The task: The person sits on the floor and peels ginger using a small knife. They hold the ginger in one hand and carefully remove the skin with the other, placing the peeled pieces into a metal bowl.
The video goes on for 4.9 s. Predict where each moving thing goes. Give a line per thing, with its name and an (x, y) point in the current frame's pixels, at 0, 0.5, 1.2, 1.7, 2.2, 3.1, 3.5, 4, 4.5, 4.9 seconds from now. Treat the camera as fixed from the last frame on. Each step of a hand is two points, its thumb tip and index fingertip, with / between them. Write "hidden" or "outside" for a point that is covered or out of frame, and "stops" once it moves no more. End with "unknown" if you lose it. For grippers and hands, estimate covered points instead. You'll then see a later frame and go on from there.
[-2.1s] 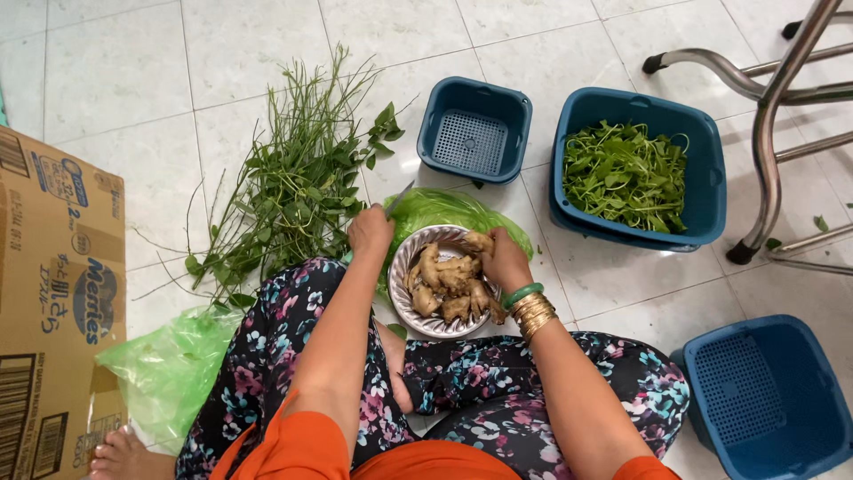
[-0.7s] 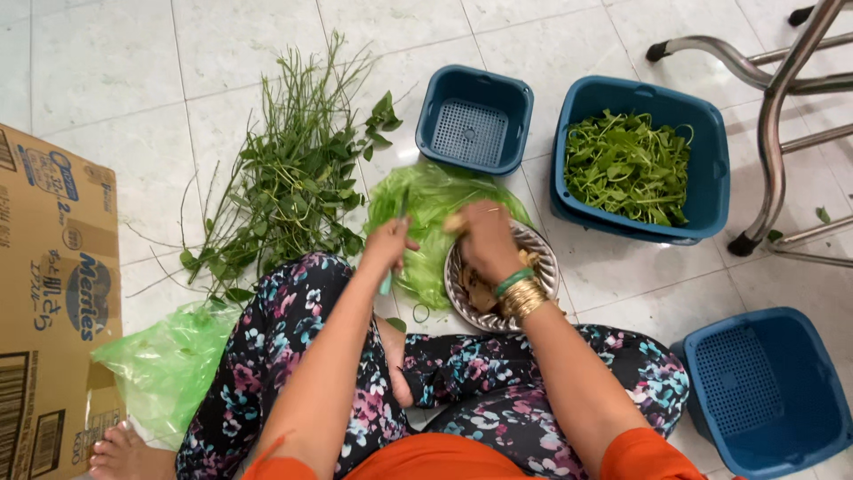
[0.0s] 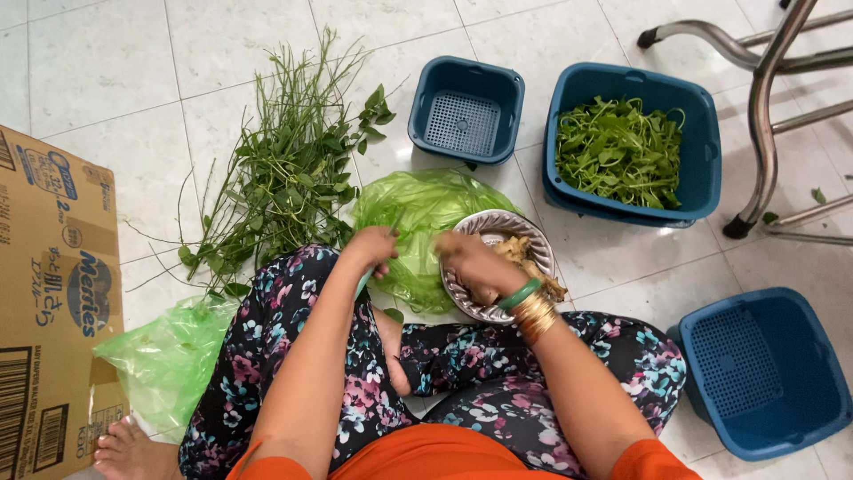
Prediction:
small knife with teal handle: (382, 251) (419, 234) (461, 258) (461, 253) (456, 244) (450, 249) (431, 273) (452, 249) stops
piece of ginger root: (444, 247) (472, 217) (483, 212) (481, 209) (475, 204) (471, 212) (472, 214) (473, 210) (470, 213) (468, 218)
left hand: (391, 236)/(394, 235) (439, 216)/(439, 195) (482, 261)/(486, 225) (474, 255)/(478, 218) (464, 247)/(469, 216) (458, 253)/(463, 222) (450, 238)/(459, 217) (465, 250)/(467, 219) (461, 251)/(463, 220) (459, 251)/(459, 218)
right hand: (447, 266)/(428, 257) (479, 198)/(458, 197) (505, 193)/(485, 178) (495, 196)/(481, 181) (483, 205)/(476, 186) (479, 209)/(469, 194) (478, 207)/(461, 189) (480, 208)/(466, 192) (477, 207)/(460, 202) (475, 212)/(460, 209)

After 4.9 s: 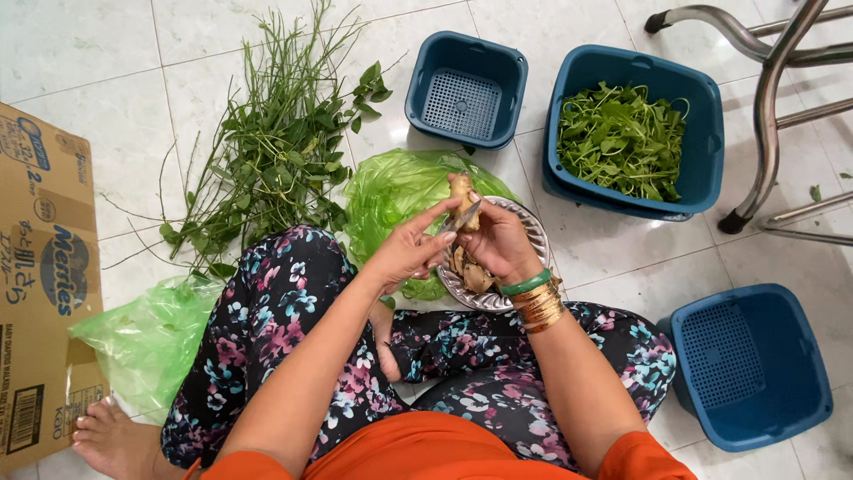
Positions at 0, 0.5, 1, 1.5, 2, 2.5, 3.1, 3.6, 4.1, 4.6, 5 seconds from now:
small knife with teal handle: (449, 228) (440, 230) (429, 216) (430, 218) (426, 213) (429, 219) (399, 260) (413, 238) (453, 236) (465, 244) (458, 243)
piece of ginger root: (464, 201) (462, 203) (458, 214) (459, 218) (458, 221) (459, 220) (459, 218) (463, 210) (457, 211) (467, 216) (468, 214)
left hand: (454, 235)/(454, 200) (450, 231)/(450, 196) (440, 220)/(440, 187) (444, 218)/(446, 183) (435, 220)/(435, 193) (438, 224)/(435, 188) (425, 234)/(403, 204) (428, 221)/(424, 221) (463, 246)/(445, 245) (476, 251)/(458, 253) (470, 248)/(467, 213)
right hand: (471, 195)/(456, 191) (472, 200)/(457, 201) (463, 199)/(446, 204) (462, 206)/(446, 211) (461, 211)/(450, 217) (461, 210)/(453, 216) (460, 210)/(449, 209) (470, 190)/(452, 183) (465, 193)/(445, 201) (497, 191)/(454, 206) (476, 196)/(460, 205)

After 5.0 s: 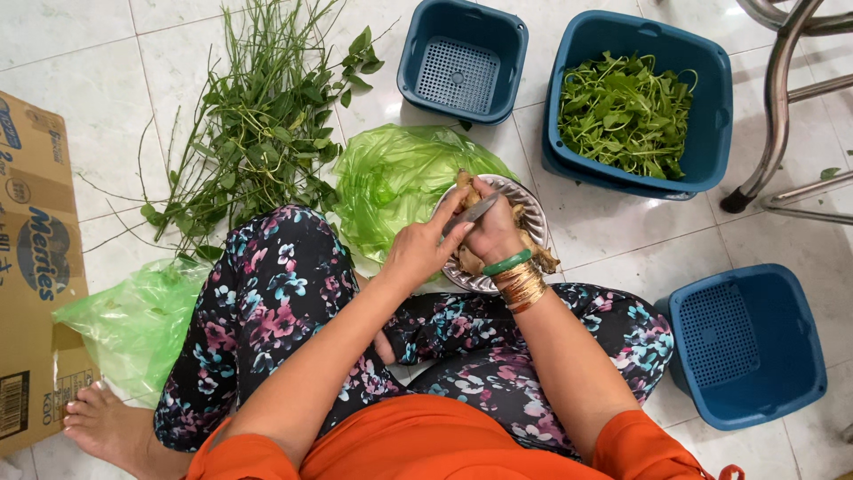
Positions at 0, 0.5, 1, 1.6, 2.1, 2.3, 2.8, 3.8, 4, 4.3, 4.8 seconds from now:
small knife with teal handle: (456, 223) (457, 222) (457, 215) (453, 215) (432, 225) (436, 211) (435, 214) (423, 205) (419, 210) (415, 203) (396, 223)
piece of ginger root: (467, 192) (465, 191) (463, 194) (461, 193) (458, 198) (462, 196) (462, 198) (457, 206) (455, 205) (453, 206) (442, 202)
left hand: (468, 227)/(466, 191) (465, 231)/(468, 199) (467, 223)/(466, 203) (464, 222)/(466, 196) (443, 202)/(446, 190) (456, 204)/(457, 187) (459, 217)/(461, 188) (437, 212)/(439, 181) (439, 216)/(437, 178) (429, 205)/(435, 179) (408, 178)/(413, 174)
right hand: (474, 173)/(458, 182) (474, 176)/(456, 188) (471, 180)/(456, 191) (468, 175)/(457, 186) (462, 169)/(451, 182) (466, 174)/(462, 186) (459, 180)/(463, 185) (454, 191)/(447, 196) (451, 192)/(444, 196) (449, 192)/(439, 197) (445, 200)/(427, 189)

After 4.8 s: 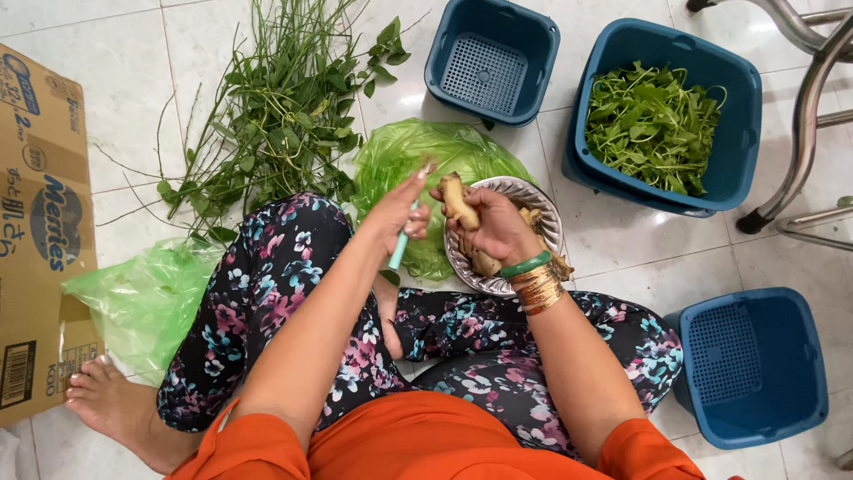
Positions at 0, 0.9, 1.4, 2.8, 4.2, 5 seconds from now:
small knife with teal handle: (411, 219) (425, 192) (441, 194) (420, 224) (462, 209) (460, 207)
piece of ginger root: (458, 201) (460, 195) (462, 189) (468, 186) (489, 163) (489, 162)
left hand: (427, 175)/(430, 171) (443, 196)/(440, 163) (453, 197)/(445, 161) (429, 188)/(432, 181) (471, 218)/(483, 180) (466, 215)/(481, 187)
right hand: (462, 199)/(444, 186) (463, 212)/(459, 173) (463, 199)/(466, 169) (463, 198)/(459, 180) (496, 164)/(502, 136) (495, 165)/(502, 140)

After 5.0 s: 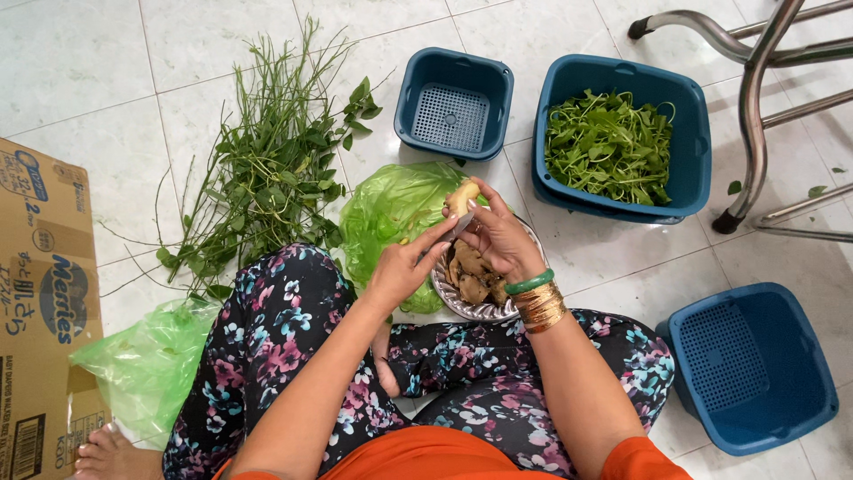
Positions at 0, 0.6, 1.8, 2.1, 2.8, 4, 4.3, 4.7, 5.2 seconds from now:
small knife with teal handle: (437, 244) (436, 238) (432, 244) (433, 236) (428, 236) (424, 240) (424, 235) (423, 232) (418, 227)
piece of ginger root: (461, 199) (455, 203) (452, 212) (449, 213) (446, 220) (442, 221) (445, 224) (444, 227) (440, 232)
left hand: (443, 251)/(454, 223) (445, 248)/(452, 225) (445, 252)/(445, 204) (445, 248)/(452, 220) (440, 249)/(444, 223) (431, 246)/(433, 210) (433, 246)/(438, 216) (430, 239)/(436, 211) (428, 234)/(433, 207)
right hand: (466, 201)/(472, 177) (461, 207)/(466, 183) (457, 213)/(457, 184) (450, 218)/(451, 182) (450, 222)/(449, 187) (453, 224)/(446, 200) (453, 227)/(448, 204) (454, 228)/(447, 208) (448, 229)/(441, 207)

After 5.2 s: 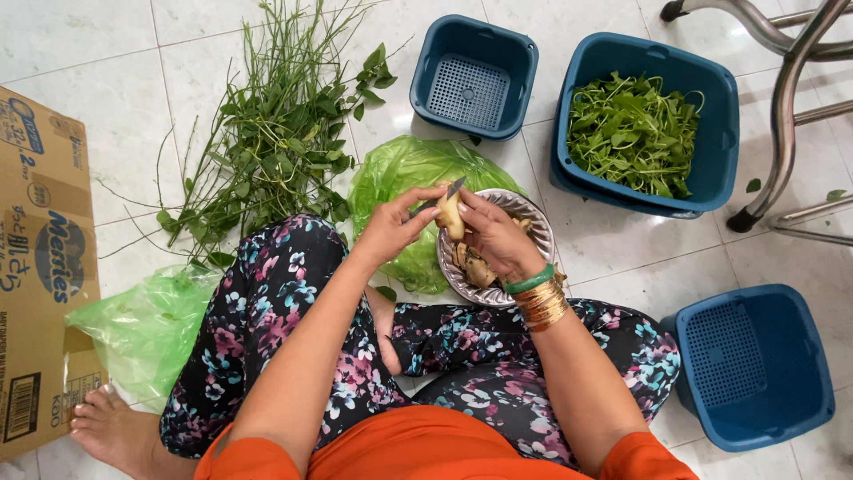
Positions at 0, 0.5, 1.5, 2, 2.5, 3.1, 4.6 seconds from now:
small knife with teal handle: (431, 204) (426, 206) (426, 209) (422, 205) (398, 222) (409, 225) (429, 238)
piece of ginger root: (450, 211) (446, 211) (449, 217) (446, 214) (444, 211) (463, 204) (460, 194)
left hand: (441, 211)/(448, 184) (429, 217)/(432, 182) (435, 212)/(438, 184) (433, 206)/(436, 182) (406, 187)/(413, 175) (427, 195)/(423, 175) (438, 198)/(448, 184)
right hand: (460, 208)/(453, 186) (453, 210)/(445, 187) (453, 211)/(452, 183) (457, 212)/(455, 188) (452, 211)/(443, 176) (469, 192)/(451, 175) (449, 204)/(462, 183)

